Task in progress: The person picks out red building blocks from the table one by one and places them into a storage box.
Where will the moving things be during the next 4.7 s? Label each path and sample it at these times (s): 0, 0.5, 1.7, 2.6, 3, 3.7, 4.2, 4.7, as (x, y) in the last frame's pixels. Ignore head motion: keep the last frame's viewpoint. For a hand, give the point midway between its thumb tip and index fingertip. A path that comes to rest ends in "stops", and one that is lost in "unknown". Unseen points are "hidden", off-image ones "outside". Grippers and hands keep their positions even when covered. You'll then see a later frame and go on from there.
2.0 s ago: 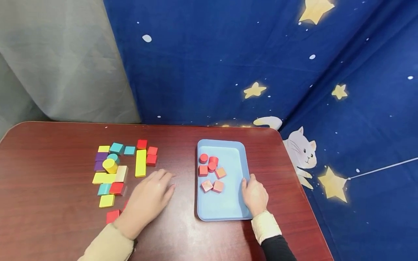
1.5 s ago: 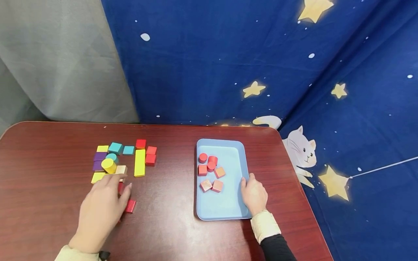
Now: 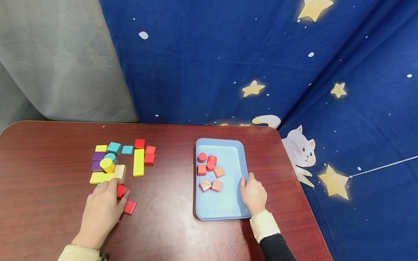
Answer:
red block: (121, 190) (127, 191) (194, 178) (208, 174) (211, 175) (213, 174) (211, 176) (209, 177)
left hand: (120, 191) (126, 193) (193, 179) (208, 176) (210, 175) (211, 173) (210, 176) (208, 178)

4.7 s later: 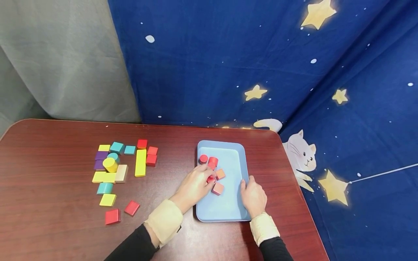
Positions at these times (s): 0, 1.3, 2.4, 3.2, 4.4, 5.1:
red block: (112, 217) hidden (113, 220) (126, 220) (195, 207) (208, 201)
left hand: (209, 180) (132, 210) (113, 222) (126, 222) (194, 208) (208, 202)

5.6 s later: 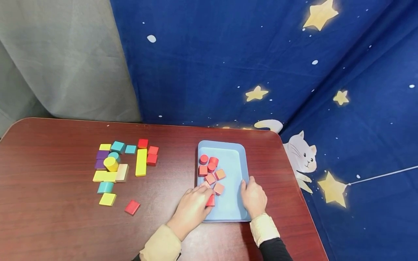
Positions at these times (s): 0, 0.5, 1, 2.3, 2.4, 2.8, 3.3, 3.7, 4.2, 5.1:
flat red block: (133, 207) (133, 207) (133, 207) (133, 207) (133, 207) (133, 207) (134, 207) (133, 207) (135, 207) (176, 210)
left hand: (209, 201) (208, 200) (210, 201) (175, 202) (164, 203) (131, 210) (131, 209) (129, 208) (131, 207) (173, 212)

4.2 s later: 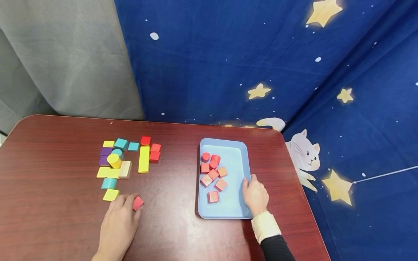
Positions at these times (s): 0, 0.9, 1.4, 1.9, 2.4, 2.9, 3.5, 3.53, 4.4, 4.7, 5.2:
flat red block: (138, 203) (178, 207) (192, 205) (209, 202) (215, 198) stops
left hand: (134, 203) (175, 209) (191, 207) (208, 202) (212, 200) (212, 199) (210, 199) (210, 199) (209, 196) (202, 192) (181, 178)

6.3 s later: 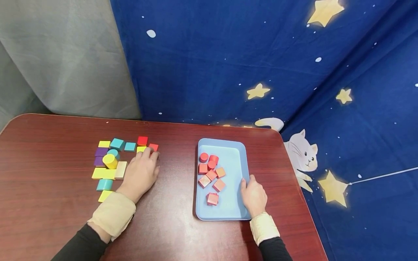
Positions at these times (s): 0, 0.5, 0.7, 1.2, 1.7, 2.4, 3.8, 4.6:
red block: hidden (159, 167) (162, 168) (167, 173) (174, 182) (188, 190) (206, 199) (208, 199)
left hand: (153, 161) (155, 167) (157, 170) (162, 173) (172, 182) (189, 189) (203, 199) (204, 199)

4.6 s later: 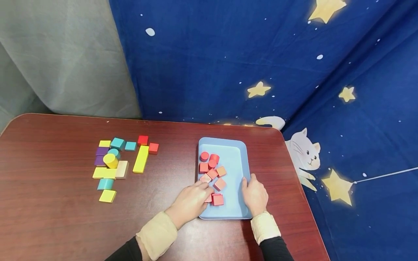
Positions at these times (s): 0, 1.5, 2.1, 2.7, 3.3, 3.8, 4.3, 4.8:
left hand: (205, 198) (209, 194) (194, 181) (164, 159) (160, 154) (159, 153) stops

